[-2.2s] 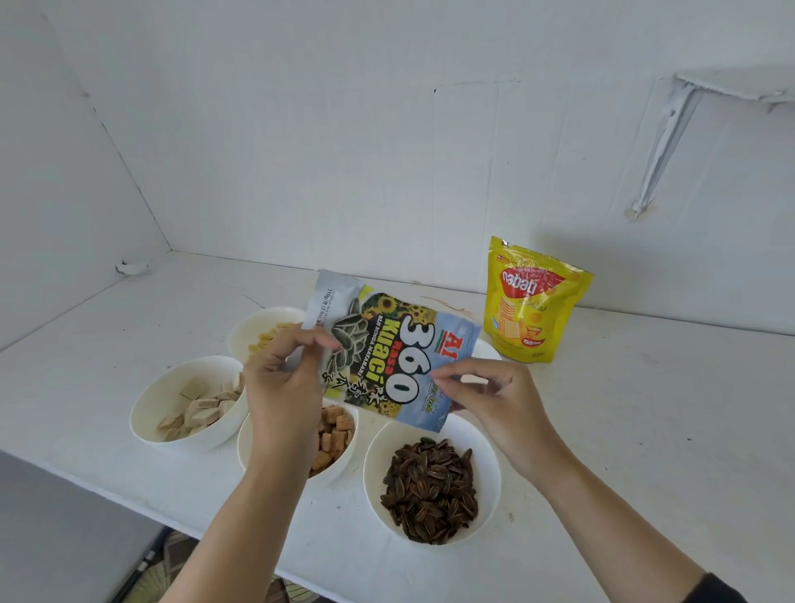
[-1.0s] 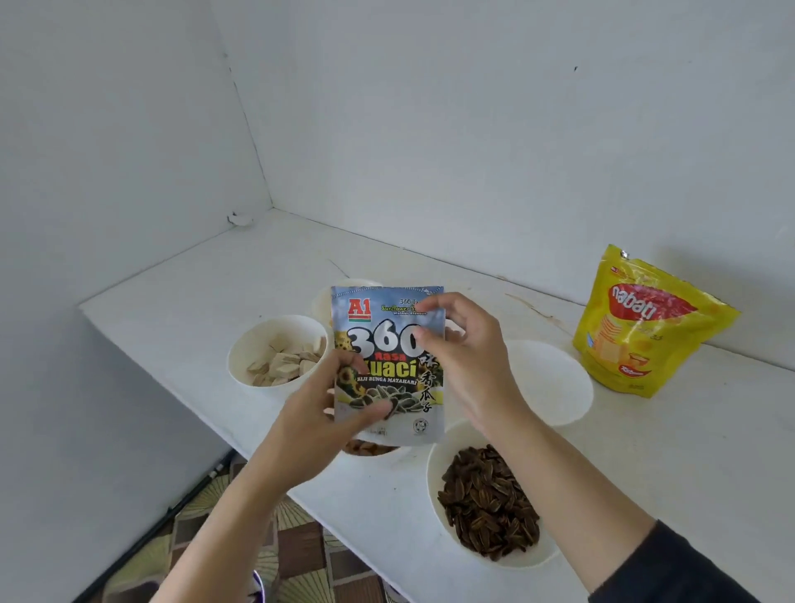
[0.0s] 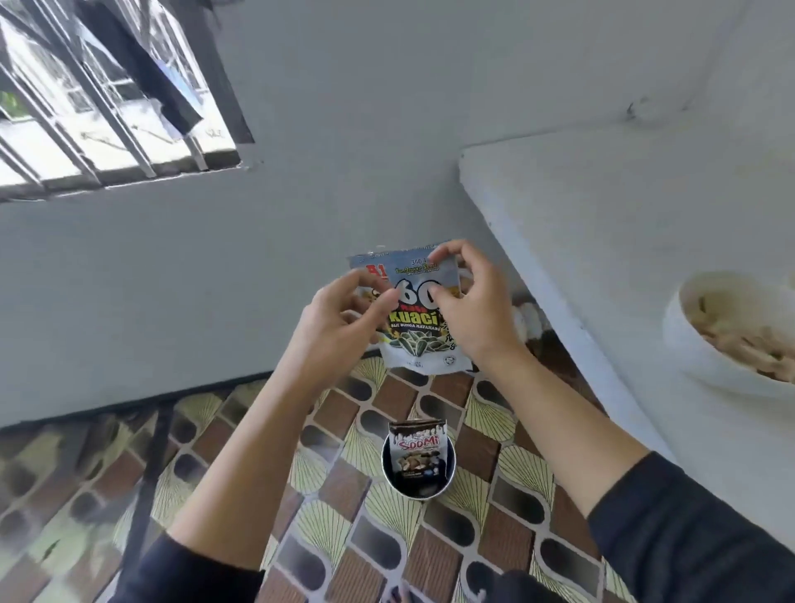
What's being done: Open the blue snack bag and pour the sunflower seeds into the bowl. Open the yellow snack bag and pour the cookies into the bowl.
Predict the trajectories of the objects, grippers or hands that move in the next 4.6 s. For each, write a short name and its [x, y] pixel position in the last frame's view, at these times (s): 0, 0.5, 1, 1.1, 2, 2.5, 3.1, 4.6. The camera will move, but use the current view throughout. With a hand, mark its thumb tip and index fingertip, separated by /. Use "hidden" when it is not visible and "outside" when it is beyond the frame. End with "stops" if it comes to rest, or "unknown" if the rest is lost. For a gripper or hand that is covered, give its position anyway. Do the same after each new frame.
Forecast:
blue sunflower seed bag: [416, 311] [402, 401] [412, 461] [416, 459] [416, 459] hidden hidden hidden
yellow Nabati snack bag: outside outside outside outside outside outside outside [763, 146]
left hand: [397, 291]/[394, 294] [390, 407]/[390, 411] [394, 437]/[394, 441] [393, 426]/[393, 429] [771, 180]/[759, 180] unknown
right hand: [431, 282]/[432, 262] [412, 391]/[410, 378] [417, 437]/[418, 423] [415, 428]/[417, 410] outside unknown

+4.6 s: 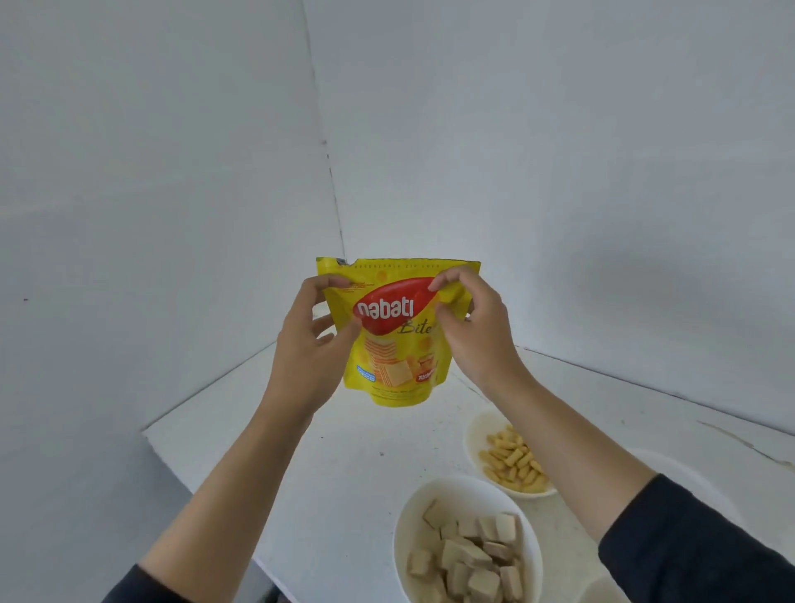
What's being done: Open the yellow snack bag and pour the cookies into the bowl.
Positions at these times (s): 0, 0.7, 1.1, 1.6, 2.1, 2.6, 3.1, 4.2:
yellow Nabati snack bag: [396, 331] [342, 439] [348, 443] [348, 437] [352, 439] [354, 441] [354, 442] [380, 454]
left hand: [357, 312]/[351, 283] [290, 407]/[280, 393] [288, 404]/[292, 394] [287, 408]/[286, 391] [286, 411]/[289, 402] [287, 410]/[291, 403] [293, 414]/[300, 407] [336, 419]/[348, 416]
right hand: [447, 311]/[430, 291] [361, 400]/[351, 369] [338, 384]/[331, 371] [312, 390]/[303, 387] [301, 396]/[296, 394] [303, 401]/[304, 398] [312, 404]/[310, 403] [355, 411]/[343, 415]

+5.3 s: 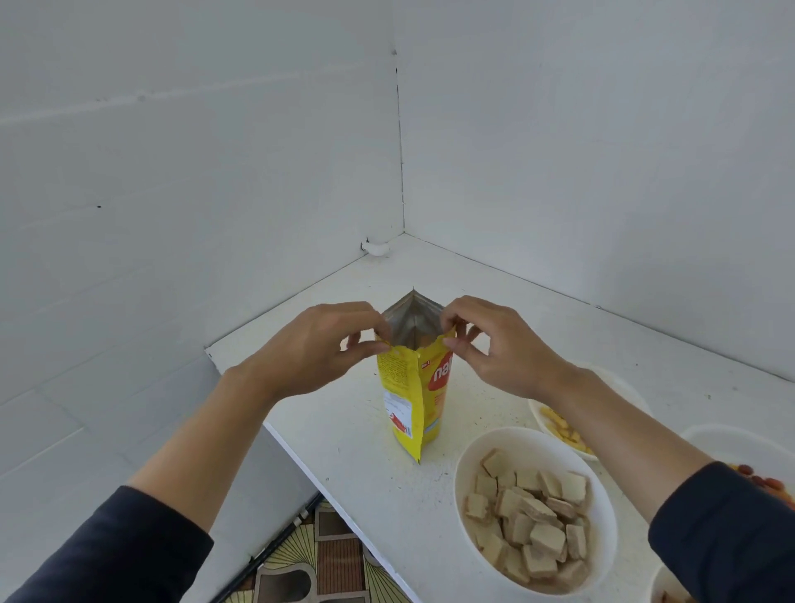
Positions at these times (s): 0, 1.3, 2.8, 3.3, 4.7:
yellow Nabati snack bag: [416, 379] [415, 378] [409, 395] [423, 335] [432, 328]
left hand: [387, 347]/[385, 342] [374, 324]/[390, 317] [373, 317]/[389, 321] [402, 347]/[385, 302] [367, 314]/[384, 298]
right hand: [449, 340]/[447, 336] [455, 326]/[450, 323] [407, 383]/[414, 375] [413, 275]/[426, 274] [474, 258]/[481, 231]

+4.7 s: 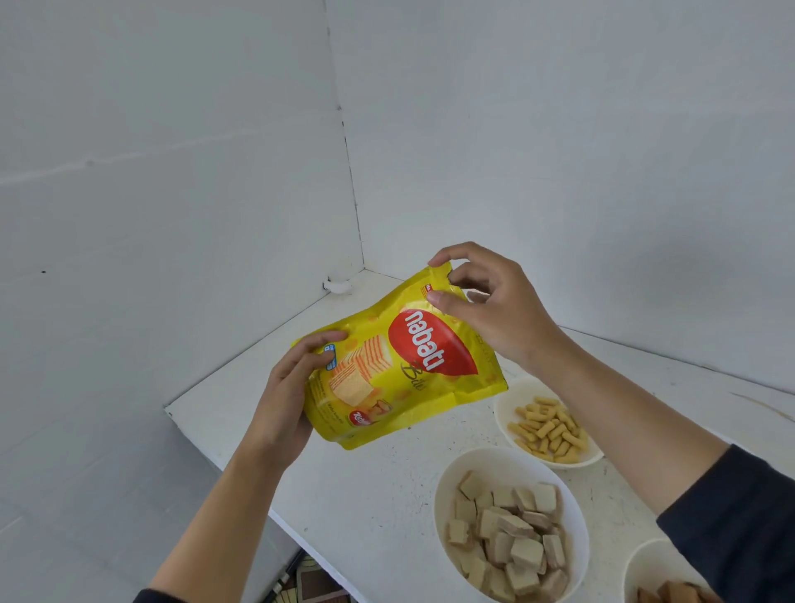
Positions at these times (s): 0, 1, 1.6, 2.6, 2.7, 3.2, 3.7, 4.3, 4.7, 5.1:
yellow Nabati snack bag: [395, 361] [547, 358] outside outside outside outside outside outside outside outside
left hand: [332, 353]/[347, 336] [470, 318]/[484, 304] [769, 376]/outside outside outside outside outside outside outside outside
right hand: [426, 292]/[430, 267] [617, 296]/[610, 295] outside outside outside outside outside outside outside outside

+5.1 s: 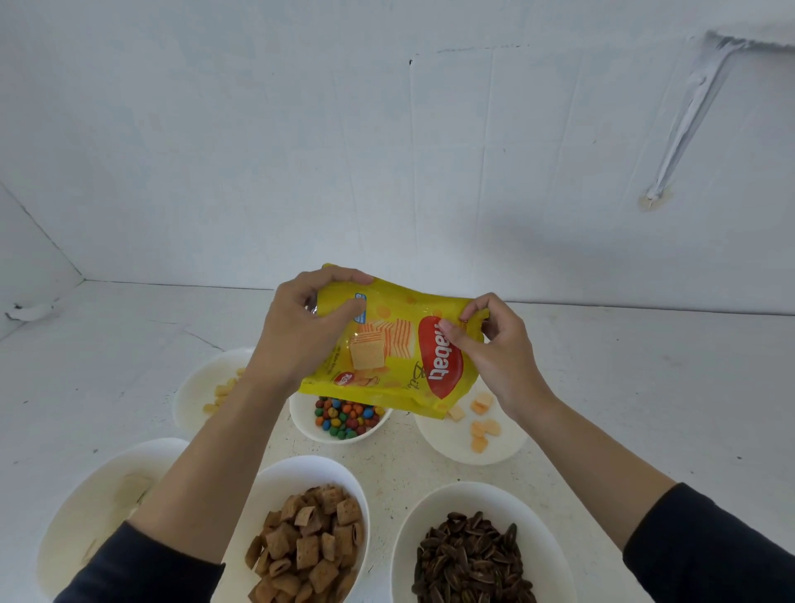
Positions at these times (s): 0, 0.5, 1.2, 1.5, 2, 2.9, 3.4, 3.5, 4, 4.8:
yellow Nabati snack bag: [394, 346] [392, 339] [406, 333] [405, 337] [390, 312] [413, 299] [423, 331] [423, 312] [418, 331] [419, 321]
left hand: [365, 293]/[373, 274] [363, 290]/[377, 269] [396, 277]/[407, 258] [391, 281]/[402, 263] [369, 257]/[381, 237] [410, 254]/[407, 219] [434, 283]/[436, 254] [433, 260]/[432, 232] [421, 280]/[421, 259] [388, 302]/[401, 255]
right hand: [444, 319]/[462, 322] [445, 324]/[462, 322] [461, 331]/[478, 329] [458, 333]/[475, 332] [451, 300]/[470, 299] [472, 285]/[495, 302] [477, 308]/[491, 336] [480, 292]/[495, 318] [473, 308]/[490, 332] [483, 302]/[503, 296]

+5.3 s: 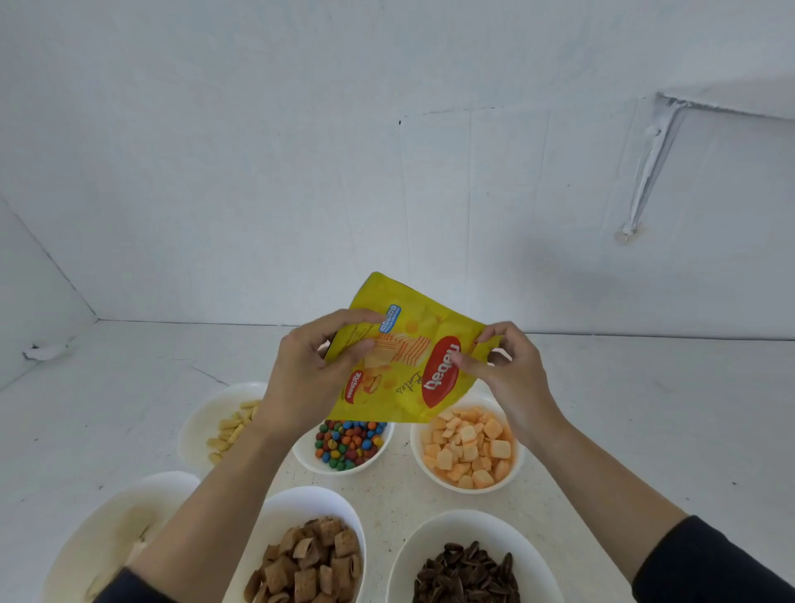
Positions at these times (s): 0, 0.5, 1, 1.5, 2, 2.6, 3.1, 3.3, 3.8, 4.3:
yellow Nabati snack bag: [404, 357] [415, 389] [385, 374] [402, 369] [368, 424] [336, 518] outside outside outside outside
left hand: [368, 340]/[381, 322] [362, 373]/[369, 360] [346, 374]/[322, 361] [346, 385]/[340, 372] [385, 353]/[390, 316] [239, 409]/[219, 406] outside unknown
right hand: [454, 355]/[480, 343] [441, 391]/[457, 358] [443, 386]/[448, 359] [460, 347]/[465, 341] [425, 366]/[429, 360] [377, 363]/[398, 351] outside outside outside outside

